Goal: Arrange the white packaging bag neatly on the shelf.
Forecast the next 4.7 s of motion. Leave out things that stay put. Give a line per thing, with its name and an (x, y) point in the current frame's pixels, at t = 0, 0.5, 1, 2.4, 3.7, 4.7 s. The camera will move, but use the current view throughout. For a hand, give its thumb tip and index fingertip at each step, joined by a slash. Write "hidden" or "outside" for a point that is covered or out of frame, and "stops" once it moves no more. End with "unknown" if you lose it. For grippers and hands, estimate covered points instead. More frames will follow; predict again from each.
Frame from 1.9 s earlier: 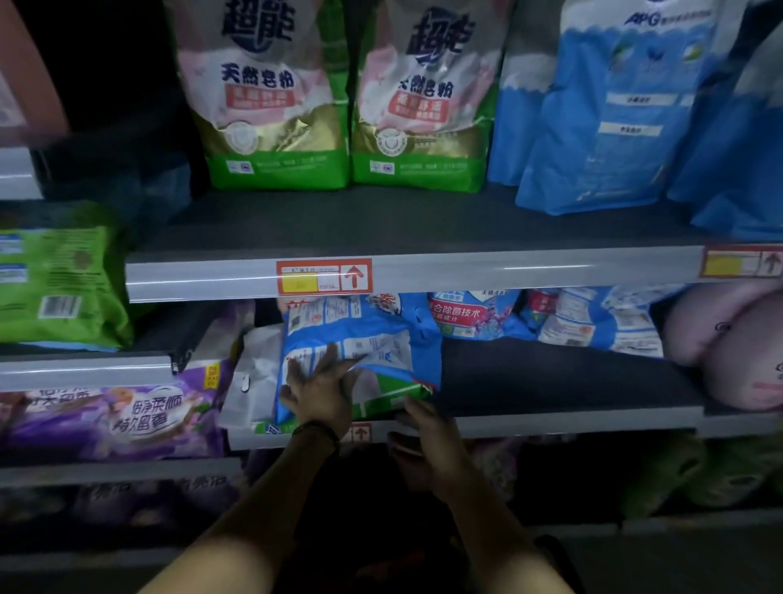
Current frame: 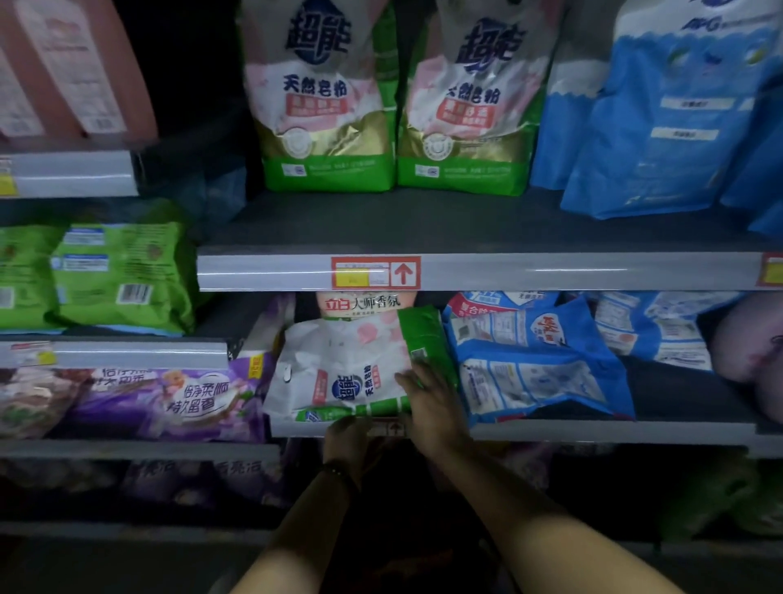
white and green soap powder bag: (361, 365) (357, 356) (326, 395) (345, 314) (320, 108) (313, 111)
left hand: (367, 421)/(368, 419) (374, 397)/(384, 397) (344, 397)/(376, 408) (297, 446)/(251, 370) (324, 197)/(304, 124) (431, 388)/(438, 380)
right hand: (405, 411)/(399, 373) (393, 375)/(382, 359) (354, 432)/(352, 422) (424, 368)/(443, 337) (372, 181)/(398, 78) (453, 370)/(440, 371)

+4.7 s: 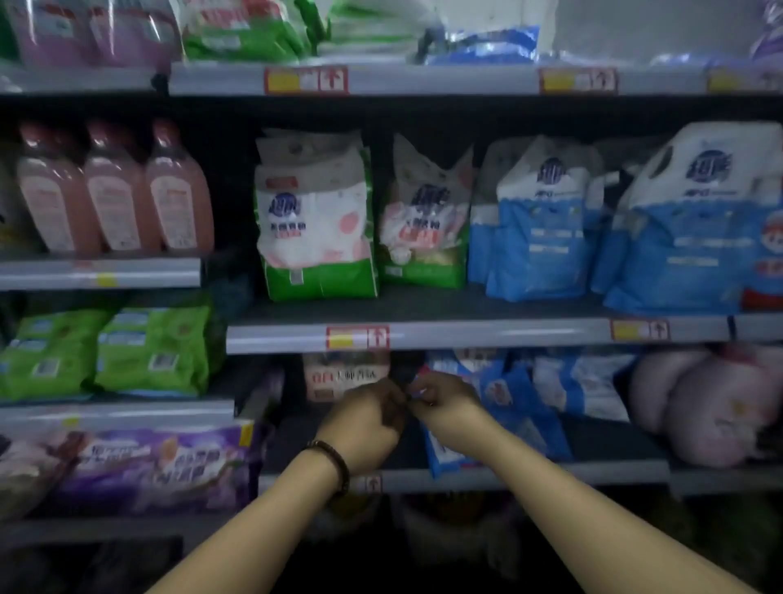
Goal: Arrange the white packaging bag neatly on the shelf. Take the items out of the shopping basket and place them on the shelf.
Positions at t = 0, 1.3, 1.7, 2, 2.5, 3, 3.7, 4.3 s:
blue and white spouted detergent pouch: hidden outside outside outside outside (465, 466) (497, 280) (486, 212)
left hand: (398, 414)/(404, 410) outside outside outside outside/(457, 576) (434, 463)/(426, 465) (469, 290)/(441, 281) (458, 270)/(442, 239)

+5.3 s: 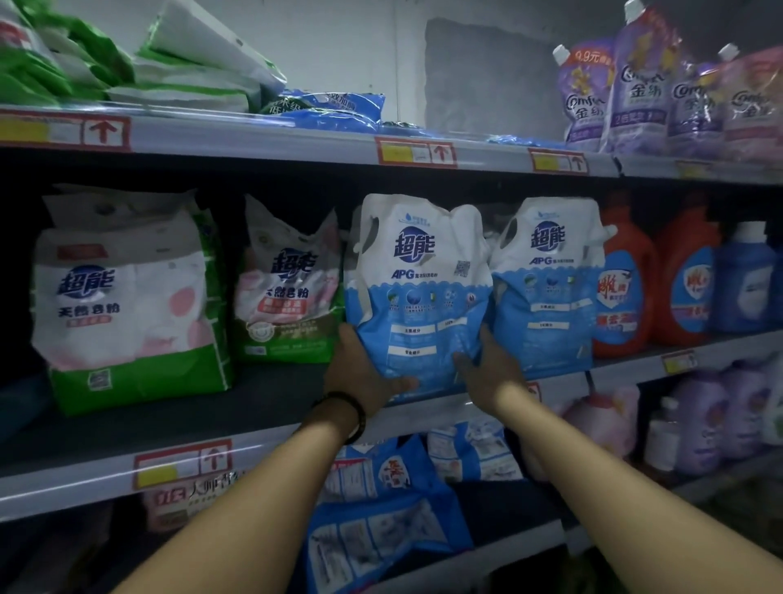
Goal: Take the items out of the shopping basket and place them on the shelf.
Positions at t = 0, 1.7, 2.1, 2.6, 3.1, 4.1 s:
blue and white spouted detergent pouch: (418, 298) hidden hidden hidden hidden (414, 341)
left hand: (418, 382)/(368, 332) outside outside outside outside outside
right hand: (456, 349)/(477, 325) outside outside outside outside outside

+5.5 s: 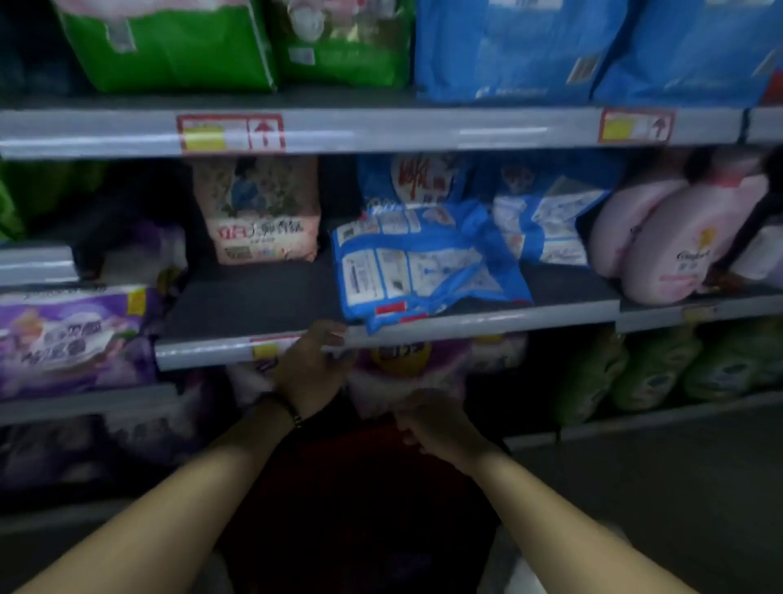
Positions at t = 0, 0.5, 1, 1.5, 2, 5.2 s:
blue detergent powder bag: hidden hidden hidden (335, 593) (363, 542) (429, 257)
left hand: (357, 352)/(346, 344) (313, 536)/(316, 542) (317, 543)/(319, 550) (297, 570)/(297, 583) (335, 569)/(326, 565) (316, 524)/(316, 526)
right hand: (399, 415)/(402, 428) (361, 586)/(360, 555) (385, 569)/(386, 555) (378, 565)/(372, 566) (393, 467)/(393, 457) unknown

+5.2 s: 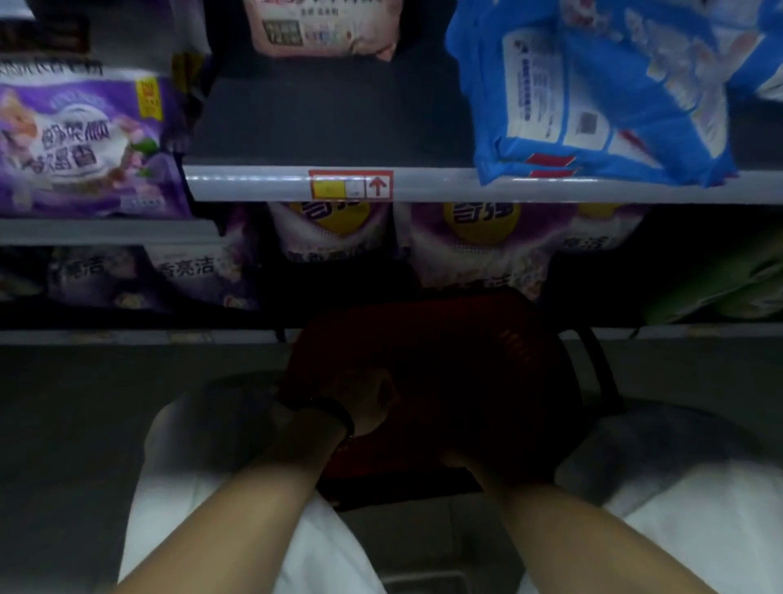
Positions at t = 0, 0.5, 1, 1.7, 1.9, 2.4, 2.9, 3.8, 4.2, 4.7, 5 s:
pink detergent bag: hidden (392, 456) (400, 438) (442, 369) (435, 336) (344, 197) outside outside hidden hidden hidden

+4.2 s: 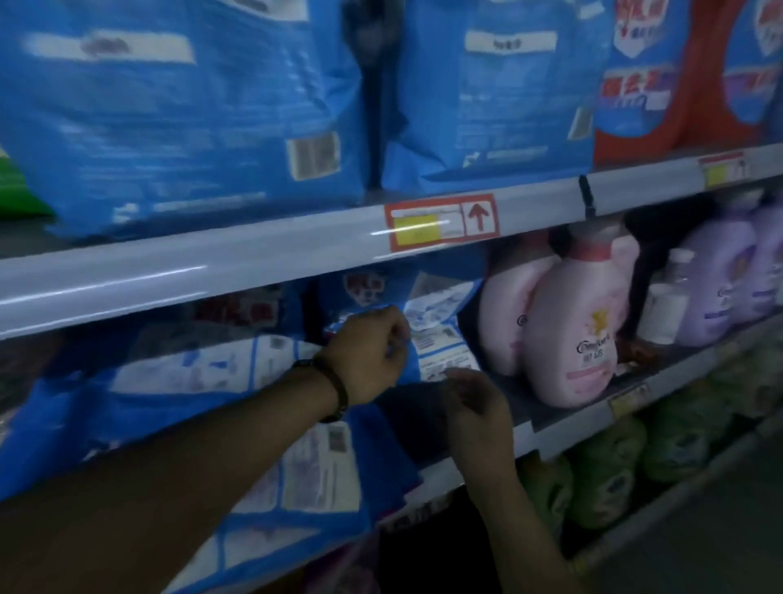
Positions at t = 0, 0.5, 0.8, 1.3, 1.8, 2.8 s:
blue detergent powder bag: (410, 312) (410, 312) (410, 312) (428, 325) (432, 320) (411, 369)
left hand: (400, 346)/(405, 340) (415, 377)/(407, 378) (415, 383)/(407, 384) (426, 378)/(399, 378) (478, 335)/(432, 369) (456, 375)/(419, 375)
right hand: (443, 394)/(444, 380) (454, 373)/(472, 355) (437, 371)/(480, 368) (439, 368)/(465, 379) (443, 389)/(460, 387) (430, 486)/(452, 453)

